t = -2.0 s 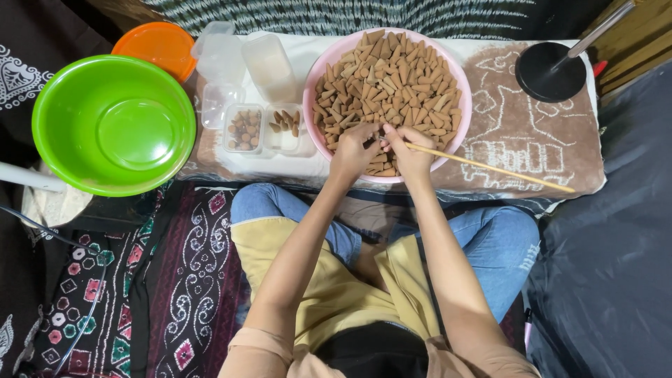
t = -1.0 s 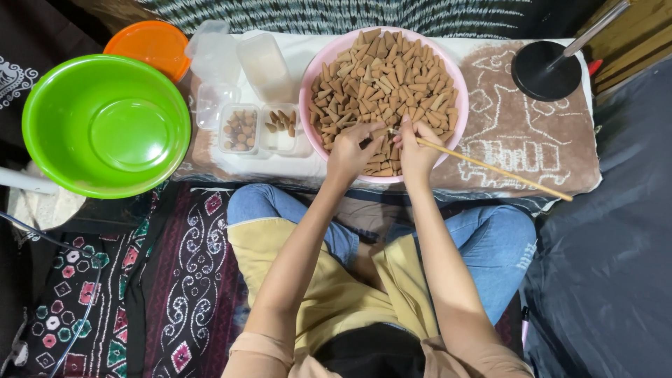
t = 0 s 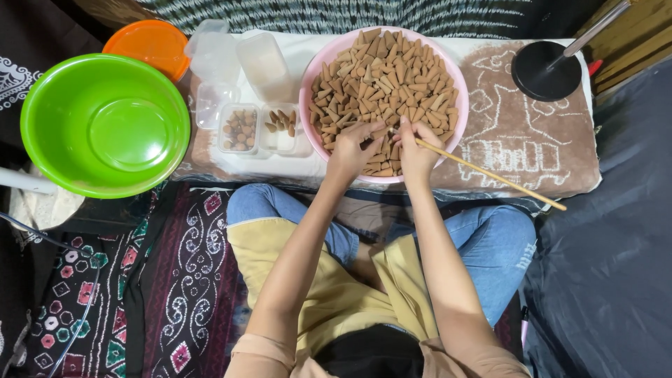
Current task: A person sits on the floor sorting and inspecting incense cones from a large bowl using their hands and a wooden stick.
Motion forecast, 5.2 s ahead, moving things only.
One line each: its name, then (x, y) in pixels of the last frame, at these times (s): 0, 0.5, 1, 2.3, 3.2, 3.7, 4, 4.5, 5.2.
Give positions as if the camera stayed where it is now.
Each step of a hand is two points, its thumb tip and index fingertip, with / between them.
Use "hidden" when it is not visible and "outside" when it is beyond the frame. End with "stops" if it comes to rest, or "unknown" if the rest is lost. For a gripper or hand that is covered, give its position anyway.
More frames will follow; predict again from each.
right hand: (404, 118)/(396, 136) (403, 117)/(395, 137) (382, 126)/(382, 143) (390, 120)/(386, 138) (379, 126)/(380, 145) (388, 122)/(386, 140) (390, 121)/(387, 140) (400, 117)/(398, 134) (386, 122)/(387, 138)

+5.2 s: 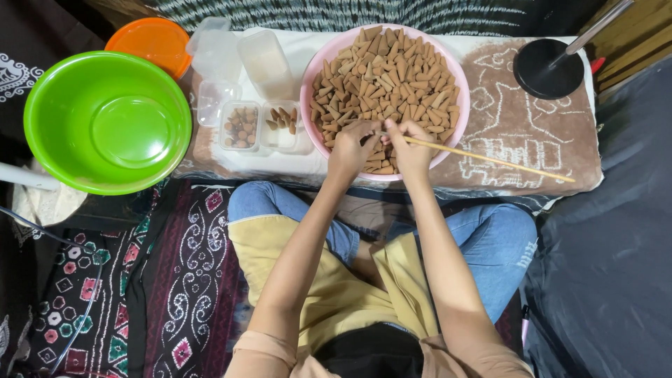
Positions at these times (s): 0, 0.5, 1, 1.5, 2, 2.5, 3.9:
long wooden-handled paintbrush: (476, 156) (465, 170) (467, 172) (463, 167) (468, 164) (459, 169) (460, 164)
left hand: (380, 136)/(382, 124) (379, 136)/(379, 122) (378, 130)/(380, 116) (371, 127)/(374, 113) (373, 130)/(380, 117) (371, 131)/(373, 118) (365, 133)/(369, 122)
right hand: (386, 120)/(388, 137) (380, 125)/(384, 141) (429, 115)/(402, 120) (407, 115)/(398, 129) stops

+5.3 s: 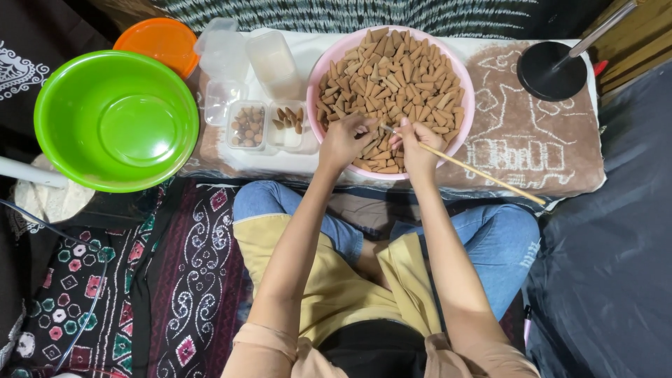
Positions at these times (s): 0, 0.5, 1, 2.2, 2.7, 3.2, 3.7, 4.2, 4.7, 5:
right hand: (403, 118)/(394, 131) (400, 119)/(391, 132) (408, 116)/(397, 131) (392, 124)/(387, 138) (404, 118)/(394, 131) (409, 116)/(397, 129) (388, 123)/(384, 136) (407, 118)/(397, 129) (404, 119)/(394, 131) (411, 117)/(400, 128)

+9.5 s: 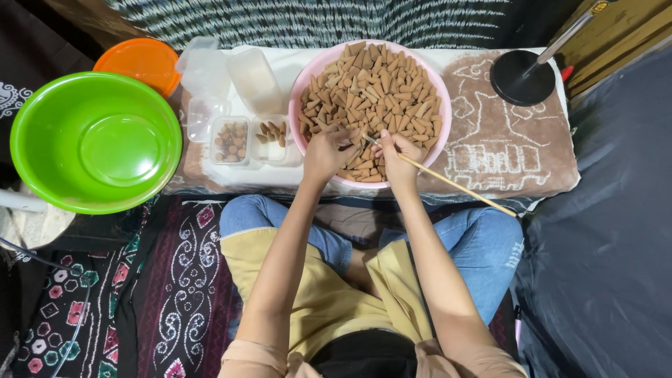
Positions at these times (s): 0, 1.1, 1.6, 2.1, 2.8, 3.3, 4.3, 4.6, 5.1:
right hand: (381, 130)/(374, 144) (389, 129)/(378, 141) (378, 131)/(370, 143) (366, 138)/(363, 155) (385, 127)/(376, 140) (368, 136)/(366, 152) (384, 130)/(375, 142) (376, 132)/(370, 145) (389, 128)/(380, 141)

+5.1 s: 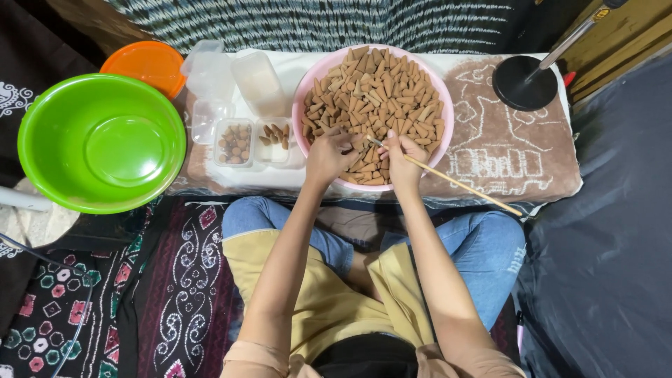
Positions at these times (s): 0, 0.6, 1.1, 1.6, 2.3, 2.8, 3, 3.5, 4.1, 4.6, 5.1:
right hand: (391, 131)/(382, 144) (385, 132)/(378, 144) (394, 129)/(383, 143) (380, 135)/(373, 149) (374, 136)/(370, 152) (386, 132)/(377, 145) (382, 132)/(374, 146) (383, 132)/(375, 147) (374, 137)/(369, 149) stops

